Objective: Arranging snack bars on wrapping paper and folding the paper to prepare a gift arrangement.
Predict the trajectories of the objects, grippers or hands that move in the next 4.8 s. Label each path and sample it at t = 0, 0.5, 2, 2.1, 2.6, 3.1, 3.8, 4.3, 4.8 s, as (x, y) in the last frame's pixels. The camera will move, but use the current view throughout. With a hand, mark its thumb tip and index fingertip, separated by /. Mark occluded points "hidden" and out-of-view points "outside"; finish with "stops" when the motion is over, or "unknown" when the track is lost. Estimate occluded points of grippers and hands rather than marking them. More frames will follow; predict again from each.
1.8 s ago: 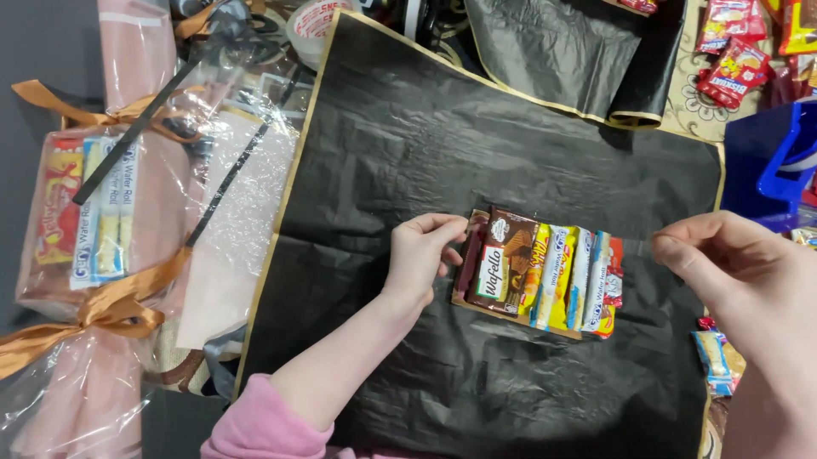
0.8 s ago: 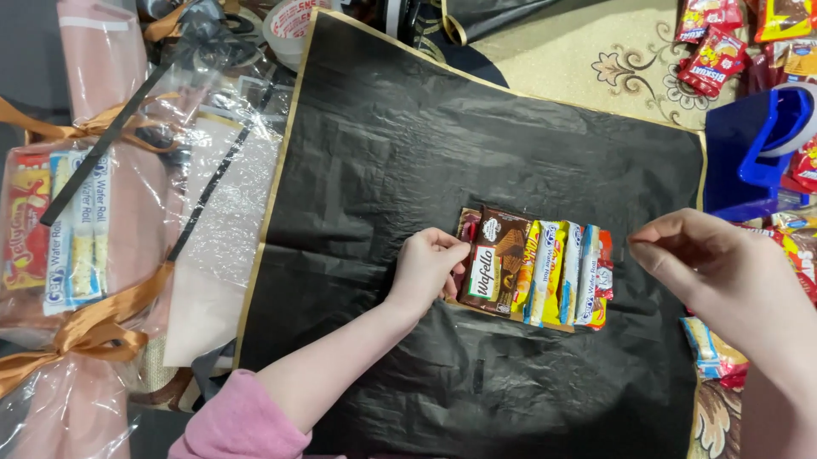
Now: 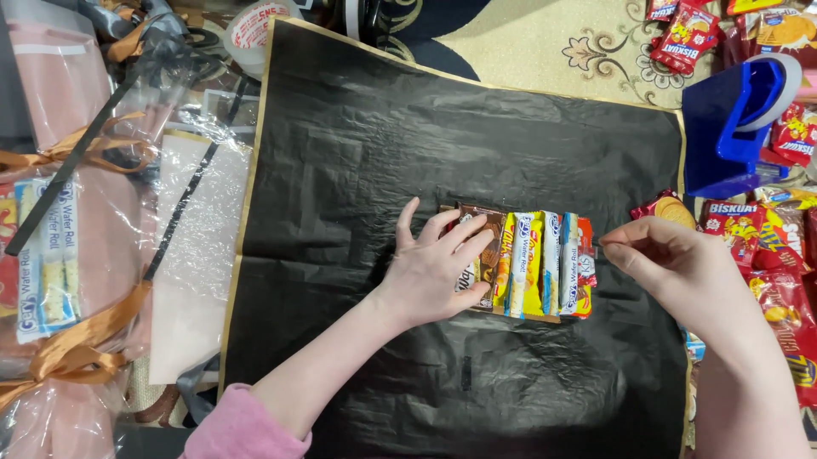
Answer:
long strip of clear tape: (536, 245) (535, 249) (539, 250) (541, 250) (544, 250) (550, 251) (555, 254) (561, 255) (577, 258)
left hand: (486, 285)/(489, 233) (496, 294)/(489, 232) (502, 287)/(516, 253) (507, 289)/(523, 257) (527, 291)/(525, 261) (533, 291)/(539, 259) (531, 286)/(526, 269) (543, 297)/(562, 262) (568, 296)/(553, 267)
right hand: (611, 252)/(604, 247) (598, 258)/(595, 257) (592, 260)/(591, 262) (592, 259)/(591, 263) (593, 264)/(590, 264) (607, 261)/(604, 247) (602, 259)/(600, 264) stops

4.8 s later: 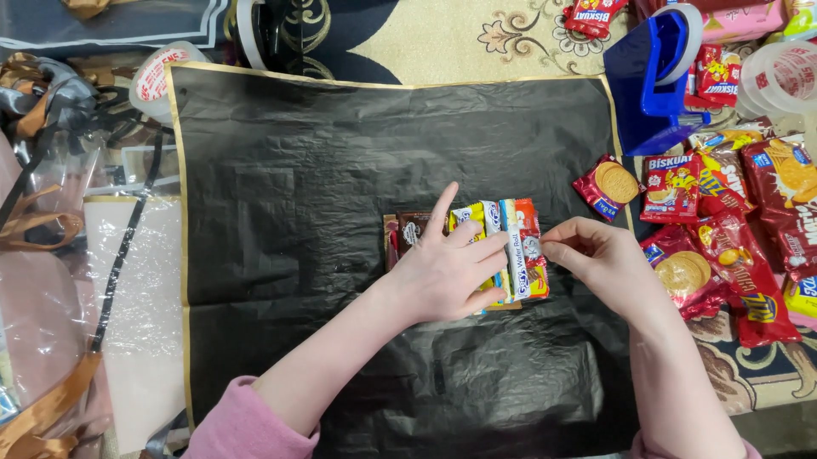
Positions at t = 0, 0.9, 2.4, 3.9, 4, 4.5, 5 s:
bundle of snack bars on cardboard: (467, 256) (467, 256) (467, 256) (460, 258) (457, 258) stops
long strip of clear tape: (517, 245) (527, 246) (538, 252) hidden hidden hidden hidden
left hand: (509, 286)/(491, 260) (516, 266)/(509, 243) (514, 268)/(527, 247) (376, 242)/(387, 238) (374, 245)/(383, 239) (371, 244)/(379, 235) (373, 258)/(375, 238)
right hand: (543, 247)/(540, 248) (543, 250)/(541, 246) (539, 256)/(542, 248) (535, 262)/(529, 251) (531, 261)/(526, 250) (527, 274)/(527, 245) (533, 267)/(533, 240)

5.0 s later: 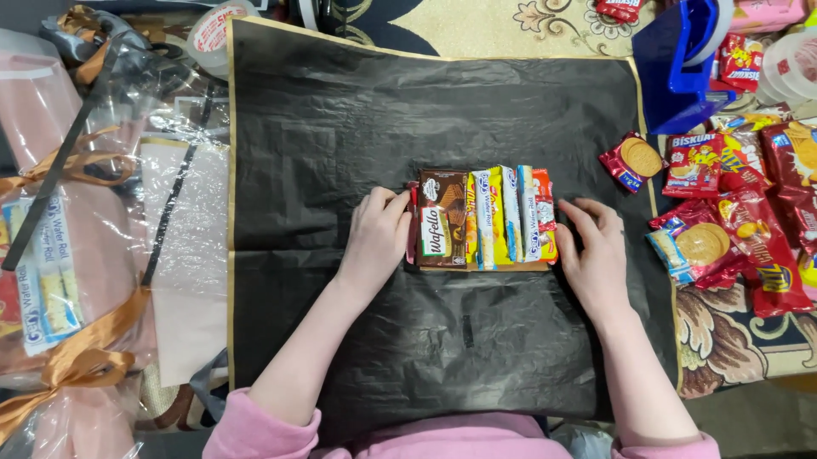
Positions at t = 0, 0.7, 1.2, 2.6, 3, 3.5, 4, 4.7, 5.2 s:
black gold-edged wrapping paper sheet: (447, 238) (447, 238) (447, 238) (451, 245) (447, 246) (450, 254) (453, 257) (447, 250) (448, 243)
small red cracker packet: (633, 162) (621, 169) (631, 177) outside stops
left hand: (407, 215)/(410, 196) (404, 225)/(411, 192) (404, 225)/(414, 191) (440, 365)/(430, 321) (455, 444)/(444, 345) (367, 384)/(384, 335) (157, 415)/(185, 351) (176, 392)/(187, 397) (99, 332)/(170, 368)
right hand: (562, 228)/(563, 202) (611, 200)/(628, 174) (613, 194)/(636, 187) (511, 414)/(512, 361) (518, 390)/(514, 372) (613, 359)/(612, 332) (756, 395)/(782, 291) (693, 288)/(690, 274) (686, 234)/(688, 257)

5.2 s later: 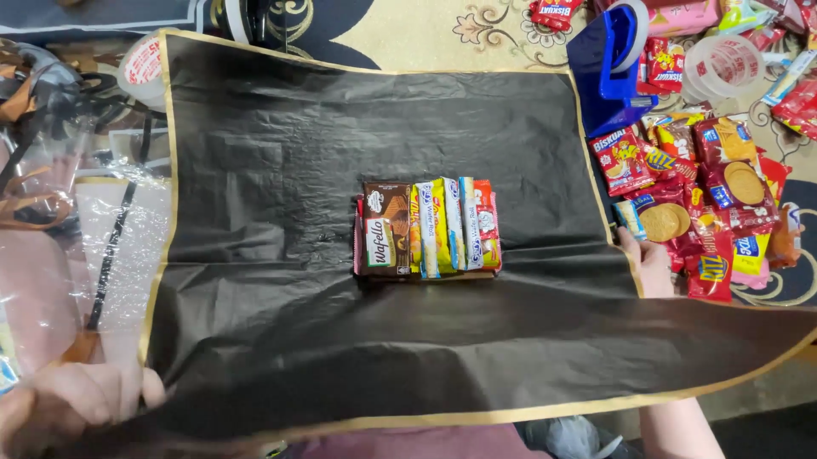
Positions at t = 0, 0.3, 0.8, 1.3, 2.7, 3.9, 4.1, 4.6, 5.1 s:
small brown candy bar: hidden (634, 205) (626, 202) (454, 318) (436, 232) (439, 227) stops
short strip of clear tape: hidden hidden hidden hidden hidden hidden hidden (643, 75) (637, 104)
left hand: (17, 392)/(99, 418) (170, 388)/(193, 388) (329, 389)/(328, 374) (433, 310)/(435, 312) (439, 260)/(435, 204) stops
right hand: (624, 229)/(629, 249) (645, 224)/(649, 200) (637, 220)/(638, 197) (483, 320)/(489, 317) (538, 258)/(534, 250) (638, 151)/(631, 146) (648, 101)/(639, 97) (649, 71)/(650, 89) (639, 120)/(643, 126)

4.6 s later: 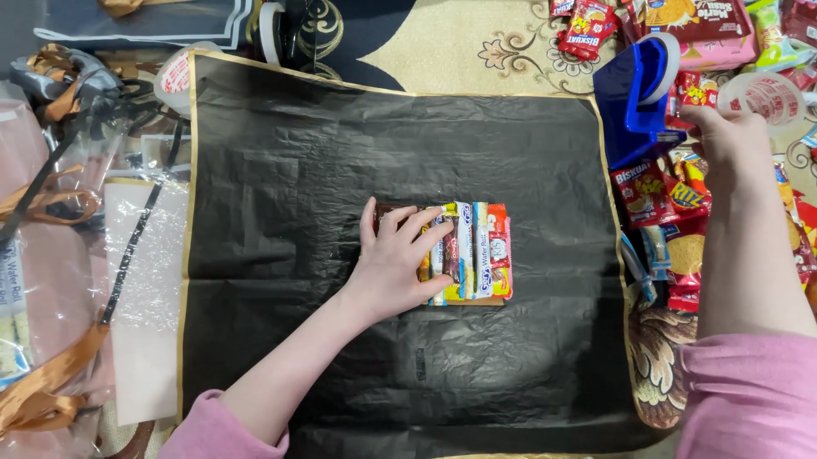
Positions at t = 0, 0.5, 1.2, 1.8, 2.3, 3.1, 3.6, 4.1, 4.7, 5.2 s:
black gold-edged wrapping paper sheet: (405, 278) (405, 278) (405, 278) (405, 278) (405, 278) (405, 278) (405, 278) (405, 278) (405, 277) (410, 261)
short strip of clear tape: (673, 108) (666, 137) (654, 152) (480, 233) (459, 228) (453, 244) (452, 251) (452, 251) hidden hidden
left hand: (451, 281)/(449, 226) (452, 280)/(449, 225) (450, 279)/(446, 222) (439, 236)/(448, 225) (445, 223)/(448, 230) (435, 243)/(426, 250) (438, 248)/(423, 245) (437, 249)/(423, 245) outside (224, 350)/(239, 336)
right hand: (679, 105)/(680, 122) (667, 153)/(671, 160) (656, 165)/(659, 169) (500, 234)/(491, 233) (475, 237)/(470, 229) (465, 252)/(469, 240) (469, 256)/(467, 248) (474, 252)/(486, 246) (531, 456)/(538, 454) (526, 332)/(531, 323)

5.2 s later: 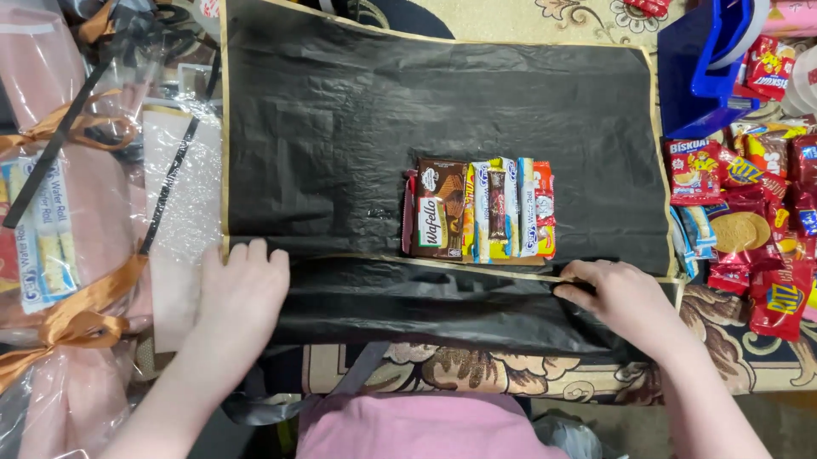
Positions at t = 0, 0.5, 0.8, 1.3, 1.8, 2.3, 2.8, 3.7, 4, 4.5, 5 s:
black gold-edged wrapping paper sheet: (446, 210) (446, 211) (447, 207) (447, 205) (441, 204) (438, 193) (440, 190) (439, 163) (436, 161) (437, 157) (436, 154)
left hand: (257, 282)/(271, 270) (396, 327)/(403, 275) (402, 316)/(393, 257) (403, 316)/(386, 250) (402, 317)/(385, 251) (395, 297)/(382, 234) (394, 316)/(378, 266) (292, 234)/(274, 219) (385, 283)/(388, 249) (389, 261)/(394, 245) (390, 248)/(387, 244)
right hand: (559, 291)/(564, 282) (541, 270)/(560, 276) (551, 254)/(575, 259) (457, 393)/(444, 331) (573, 325)/(572, 269) (577, 312)/(554, 271) (546, 334)/(537, 302) (575, 246)/(598, 255) (570, 241)/(594, 250) (536, 267)/(525, 254) (544, 250)/(539, 248)

